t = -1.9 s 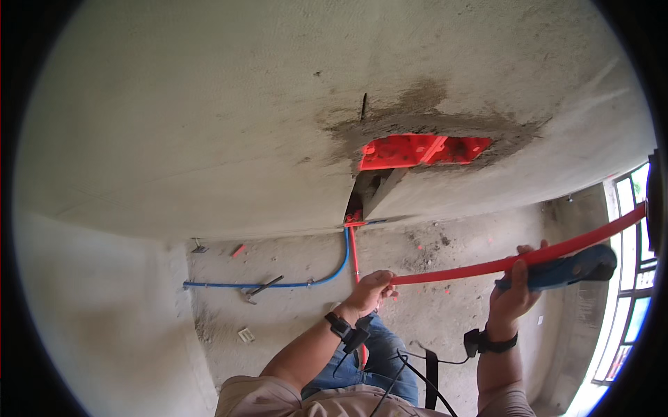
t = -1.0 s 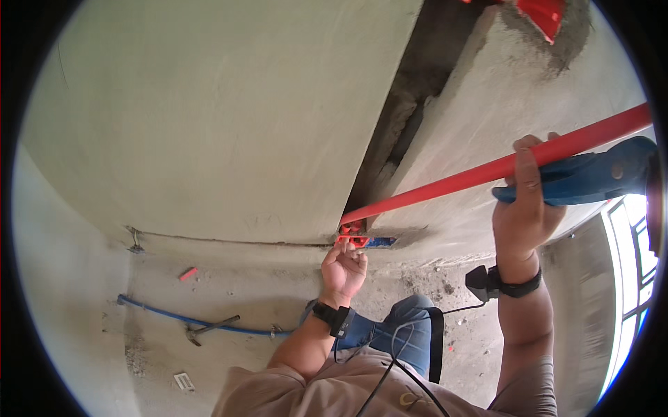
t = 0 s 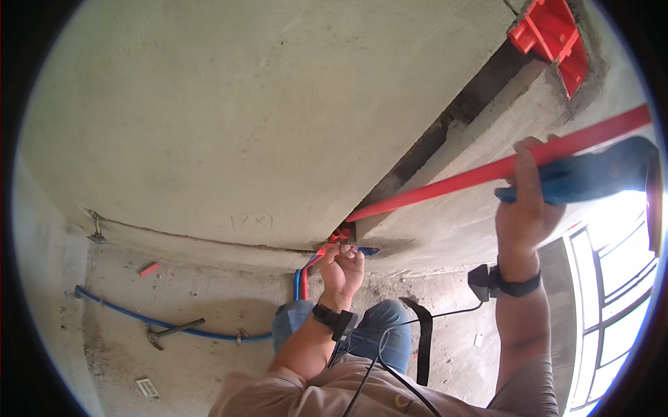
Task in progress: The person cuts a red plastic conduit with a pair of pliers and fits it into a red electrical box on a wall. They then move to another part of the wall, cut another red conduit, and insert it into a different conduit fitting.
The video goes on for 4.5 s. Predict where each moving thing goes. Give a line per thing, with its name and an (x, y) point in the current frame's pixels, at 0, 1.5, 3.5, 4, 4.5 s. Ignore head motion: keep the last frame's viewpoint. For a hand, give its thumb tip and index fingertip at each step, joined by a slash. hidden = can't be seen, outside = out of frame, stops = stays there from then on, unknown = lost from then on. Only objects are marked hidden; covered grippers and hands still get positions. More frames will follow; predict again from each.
long red conduit: (491, 173) (504, 288) (430, 204) (465, 61) hidden
blue pipe-cutting pliers: (582, 177) (599, 278) (453, 40) (446, 42) (502, 166)
left hand: (338, 244)/(337, 251) (328, 248)/(322, 266) unknown
right hand: (526, 155)/(540, 137) (591, 269)/(597, 254) (444, 112)/(451, 98) (442, 130)/(455, 112) (475, 198)/(476, 178)

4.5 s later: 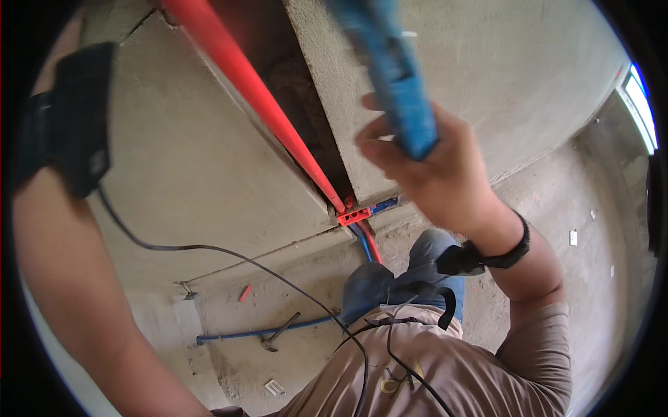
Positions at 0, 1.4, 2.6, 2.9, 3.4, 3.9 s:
long red conduit: hidden (241, 47) (248, 79) (242, 93) (280, 174) (270, 142)
blue pipe-cutting pliers: (395, 78) (468, 90) (298, 18) (301, 17) (184, 14) (410, 0)
right hand: (364, 149)/(371, 115) (483, 167)/(490, 89) (393, 50)/outside (418, 29)/outside outside (480, 92)/(484, 54)

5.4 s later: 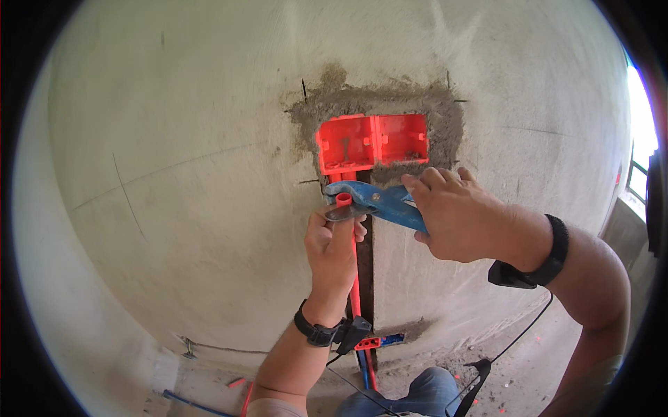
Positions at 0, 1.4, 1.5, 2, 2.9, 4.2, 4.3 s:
long red conduit: (355, 281) (361, 293) (359, 295) (348, 300) (342, 307) (351, 286) (350, 285)
blue pipe-cutting pliers: (386, 203) (388, 206) (388, 207) (402, 198) (406, 204) (427, 183) (436, 188)
left hand: (343, 210)/(349, 208) (368, 239)/(350, 250) (371, 240)/(352, 250) (380, 227)/(362, 241) (380, 225)/(368, 235) (367, 202)/(359, 209) (367, 202)/(358, 211)
right hand: (427, 231)/(417, 181) (435, 201)/(413, 188) (437, 202)/(415, 189) (456, 190)/(418, 168) (466, 205)/(425, 180) (477, 240)/(469, 208) (482, 244)/(475, 213)

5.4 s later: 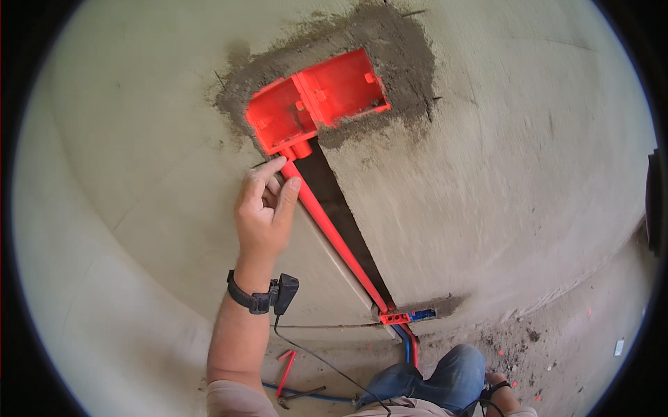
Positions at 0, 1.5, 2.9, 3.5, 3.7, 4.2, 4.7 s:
long red conduit: (334, 238) (321, 223) (330, 219) (327, 213) (326, 213) (323, 210) (320, 210)
left hand: (294, 182)/(282, 165) (291, 173)/(223, 145) (298, 170)/(230, 140) (301, 163)/(230, 139) (300, 164)/(230, 140) (297, 161)/(228, 136) (271, 153)/(264, 122)
right hand: (486, 373)/(491, 374) (319, 223)/(327, 235) (328, 224)/(336, 238) (327, 218)/(335, 233) (326, 217)/(334, 233) (324, 215)/(332, 229) (318, 212)/(330, 215)

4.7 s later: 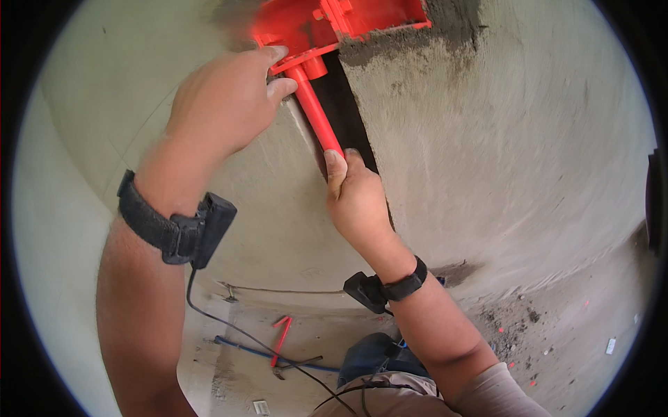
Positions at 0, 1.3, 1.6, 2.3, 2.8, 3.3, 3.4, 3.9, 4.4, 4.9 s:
long red conduit: (333, 149) (352, 191) (353, 191) (380, 226) stops
left hand: (277, 78)/(270, 46) (302, 71)/(289, 56) (282, 83)/(273, 66) (306, 130)/(295, 116) (466, 339)/(464, 300) (555, 413)/(547, 410) unknown
right hand: (328, 155)/(340, 162) (431, 347)/(438, 329) (440, 383)/(458, 352) outside unknown

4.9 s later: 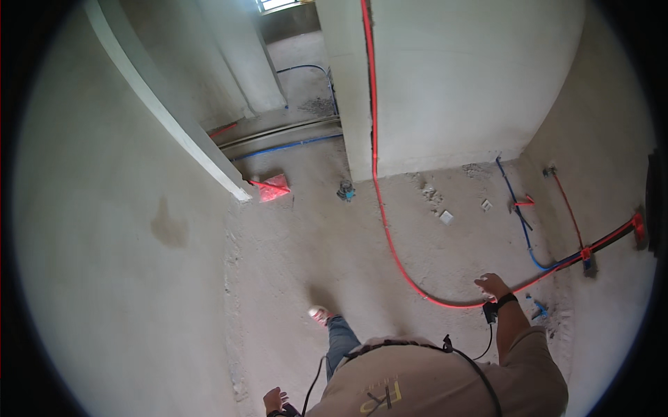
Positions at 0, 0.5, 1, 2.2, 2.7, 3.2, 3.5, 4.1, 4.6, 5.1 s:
short red conduit: (269, 187) (269, 187) (269, 187) (269, 187) (269, 187) (272, 186) (276, 182) (411, 273) (549, 232) hidden
left hand: (278, 388)/(280, 388) (178, 294)/(180, 294) (213, 247)/(215, 254) (318, 83)/(321, 87) (345, 72)/(350, 74) (358, 79)/(359, 79) (357, 82)/(357, 82) (332, 83)/(330, 86) (335, 84)/(333, 90) (279, 89)/(279, 92)
right hand: (472, 283)/(475, 279) (385, 217)/(393, 220) (362, 185)/(373, 191) (278, 216)/(274, 222) (266, 172)/(263, 177) (296, 187)/(291, 191) (280, 185)/(281, 182) (381, 212)/(385, 254) (320, 154)/(329, 167) (316, 108)/(330, 115)

